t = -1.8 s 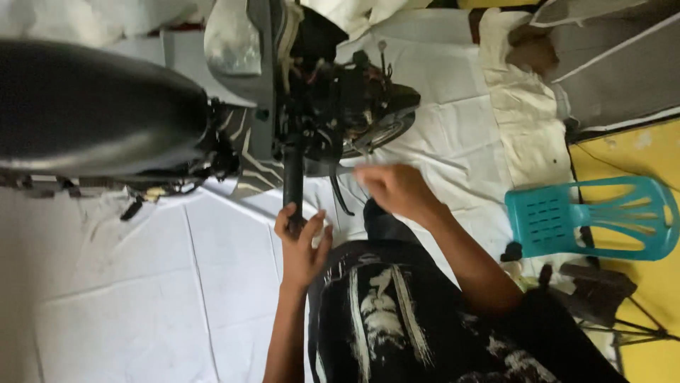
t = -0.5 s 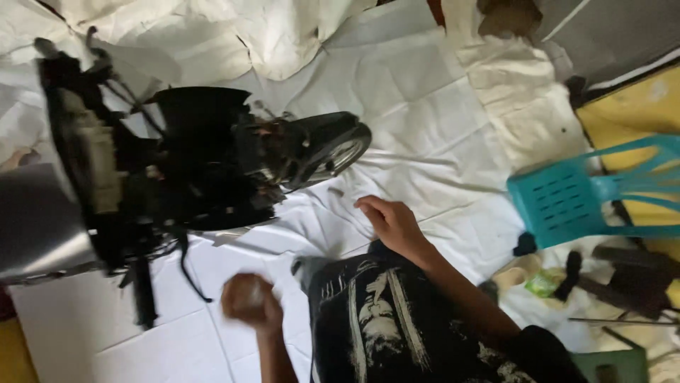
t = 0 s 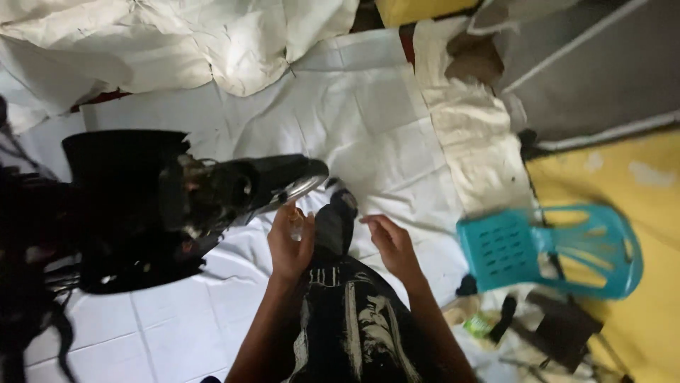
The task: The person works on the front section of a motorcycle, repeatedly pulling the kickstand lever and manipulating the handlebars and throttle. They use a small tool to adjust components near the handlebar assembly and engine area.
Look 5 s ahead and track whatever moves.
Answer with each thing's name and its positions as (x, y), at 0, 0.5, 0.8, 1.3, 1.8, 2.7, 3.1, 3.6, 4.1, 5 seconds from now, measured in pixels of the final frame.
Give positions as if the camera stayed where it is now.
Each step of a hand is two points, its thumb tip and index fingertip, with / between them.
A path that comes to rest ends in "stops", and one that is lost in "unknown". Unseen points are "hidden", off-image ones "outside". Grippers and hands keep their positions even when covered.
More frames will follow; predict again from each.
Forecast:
small clear spray bottle with gold top: (295, 227) (254, 132) (235, 143) (207, 121) (147, 134) (92, 143) (90, 145) (70, 154) outside outside
white toothbrush: (359, 218) (354, 88) (288, 59) (192, 59) (143, 101) (95, 136) (80, 117) (99, 132) (100, 124) (86, 114)
left hand: (310, 214)/(300, 205) (259, 121)/(230, 122) (231, 133)/(213, 146) (201, 115)/(185, 126) (143, 134)/(121, 130) (89, 144)/(67, 148) (90, 146)/(67, 147) (61, 159)/(62, 153) outside (2, 159)/outside
right hand: (372, 225)/(361, 222) (363, 88)/(356, 99) (298, 50)/(300, 64) (196, 48)/(201, 61) (148, 95)/(150, 107) (106, 128)/(110, 137) (85, 114)/(91, 125) (102, 129)/(113, 137) (103, 119)/(111, 130) (93, 114)/(101, 122)

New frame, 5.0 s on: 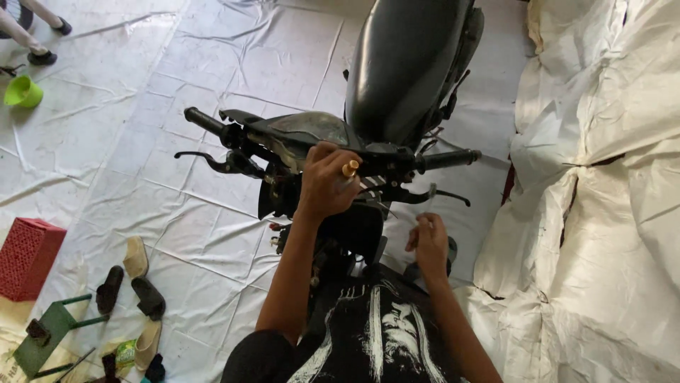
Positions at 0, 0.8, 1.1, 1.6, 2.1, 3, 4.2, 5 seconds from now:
small clear spray bottle with gold top: (346, 176) (384, 150) (378, 154) (361, 153) (360, 159) (359, 176) (367, 176) (370, 173)
white toothbrush: (429, 212) (417, 213) (422, 210) (402, 211) (419, 215) (417, 219) (430, 222) (409, 219)
left hand: (359, 179)/(360, 168) (378, 158)/(372, 153) (375, 159)/(373, 153) (359, 156)/(357, 154) (362, 157)/(357, 158) (371, 165)/(359, 169) (373, 172)/(363, 171) (377, 168)/(366, 168)
right hand: (424, 220)/(416, 219) (415, 224)/(406, 220) (423, 215)/(411, 218) (401, 219)/(392, 220) (414, 224)/(407, 222) (414, 225)/(407, 226) (428, 229)/(419, 229) (406, 225)/(399, 228)

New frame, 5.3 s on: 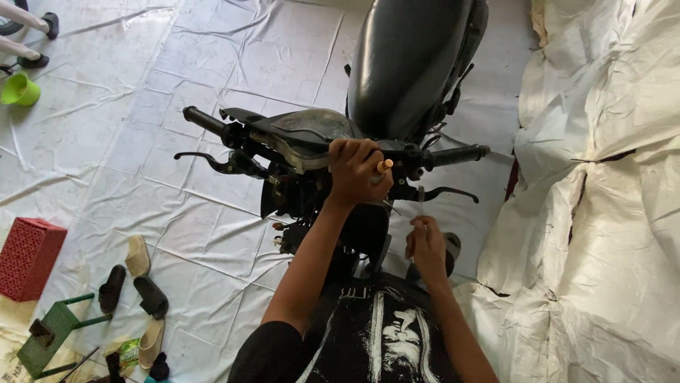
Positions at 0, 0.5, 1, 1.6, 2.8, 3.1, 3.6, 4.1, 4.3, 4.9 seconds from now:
white toothbrush: (419, 215) (434, 213) (423, 213) (438, 211) (436, 205) (441, 206) (458, 206) (434, 214) (434, 214) (448, 217)
left hand: (389, 167)/(378, 166) (389, 165)/(378, 167) (391, 167)/(376, 166) (389, 164)/(377, 165) (387, 163)/(375, 165) (390, 162)/(379, 162) (390, 160)/(378, 164) (379, 168)/(368, 169) stops
right hand: (419, 222)/(410, 227) (433, 221)/(421, 222) (424, 221)/(415, 225) (435, 216)/(427, 222) (434, 208)/(425, 215) (437, 208)/(428, 215) (450, 208)/(441, 212) (431, 216)/(424, 219) stops

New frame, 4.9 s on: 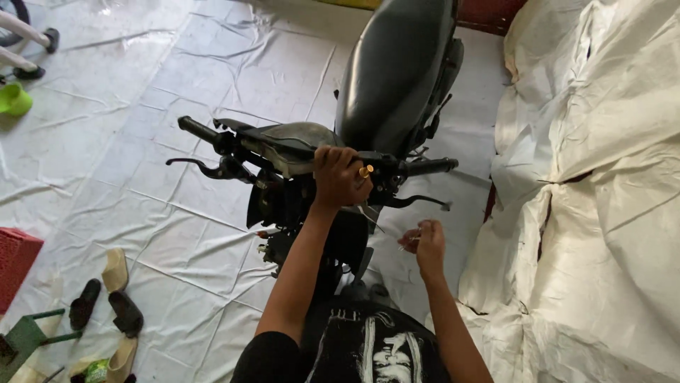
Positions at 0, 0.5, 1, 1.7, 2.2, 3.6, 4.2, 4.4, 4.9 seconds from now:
white toothbrush: (436, 223) (426, 224) (427, 222) (416, 220) (412, 224) (400, 214) (405, 214) (388, 220) (382, 217)
right hand: (423, 221)/(415, 227) (425, 222)/(417, 229) (428, 222)/(419, 227) (420, 224)/(406, 229) (414, 232)/(403, 236) (401, 220)/(389, 224) (404, 219)/(395, 228) (397, 227)/(383, 230) (380, 225)/(370, 230)

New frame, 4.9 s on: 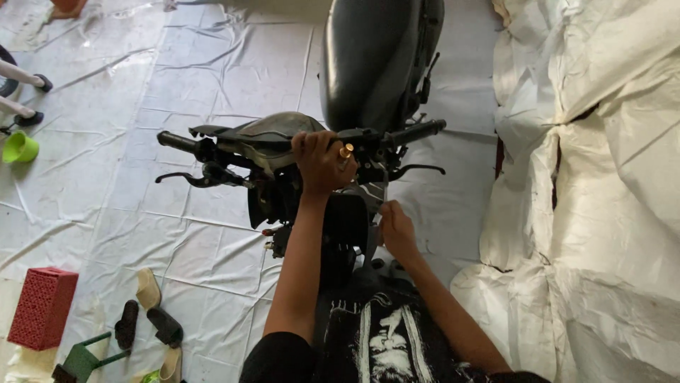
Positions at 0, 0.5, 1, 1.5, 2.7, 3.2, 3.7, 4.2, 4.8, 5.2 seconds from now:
small clear spray bottle with gold top: (344, 155) (342, 156) (342, 156) (343, 156) (339, 157) (339, 158) (355, 204) (357, 198) (348, 200) (344, 204)
white toothbrush: (385, 198) (399, 194) (390, 194) (386, 192) (383, 193) (403, 187) (398, 188) (406, 190) (425, 186) (414, 194)
left hand: (352, 153)/(340, 153) (349, 154)/(339, 152) (347, 151)/(338, 153) (350, 151)/(340, 152) (347, 151)/(337, 155) (345, 153)/(338, 156) (365, 203)/(366, 211) (359, 191)/(363, 207) (349, 194)/(355, 208) (349, 196)/(354, 213)
right hand: (383, 207)/(375, 213) (401, 197)/(395, 207) (400, 195)/(385, 209) (380, 202)/(379, 217) (379, 204)/(378, 208) (404, 192)/(396, 203) (402, 196)/(395, 200) (410, 199)/(401, 204) (425, 192)/(415, 202) (411, 195)/(405, 201)

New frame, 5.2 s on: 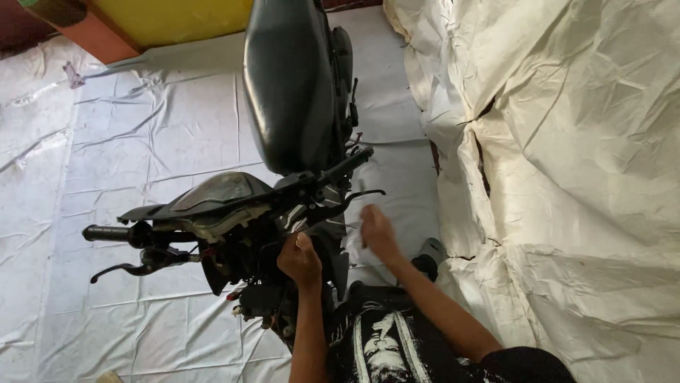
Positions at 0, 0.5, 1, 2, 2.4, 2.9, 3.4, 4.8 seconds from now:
small clear spray bottle with gold top: (299, 243) (304, 240) (298, 241) (249, 232) (252, 229) (254, 233) (256, 231) (262, 221)
white toothbrush: (367, 211) (345, 217) (370, 200) (362, 216) (354, 224) (351, 228) (344, 226) (361, 221)
left hand: (301, 234)/(311, 248) (301, 235)/(312, 252) (299, 234)/(309, 250) (265, 222)/(270, 214) (261, 218)/(264, 215) (257, 220)/(262, 217) (258, 220)/(264, 215) (262, 204)/(271, 203)
right hand: (364, 213)/(360, 219) (344, 224)/(347, 231) (371, 206)/(365, 215) (365, 226)/(367, 234) (357, 235)/(357, 229) (355, 232)/(351, 240) (346, 237)/(343, 241) (363, 229)/(359, 232)

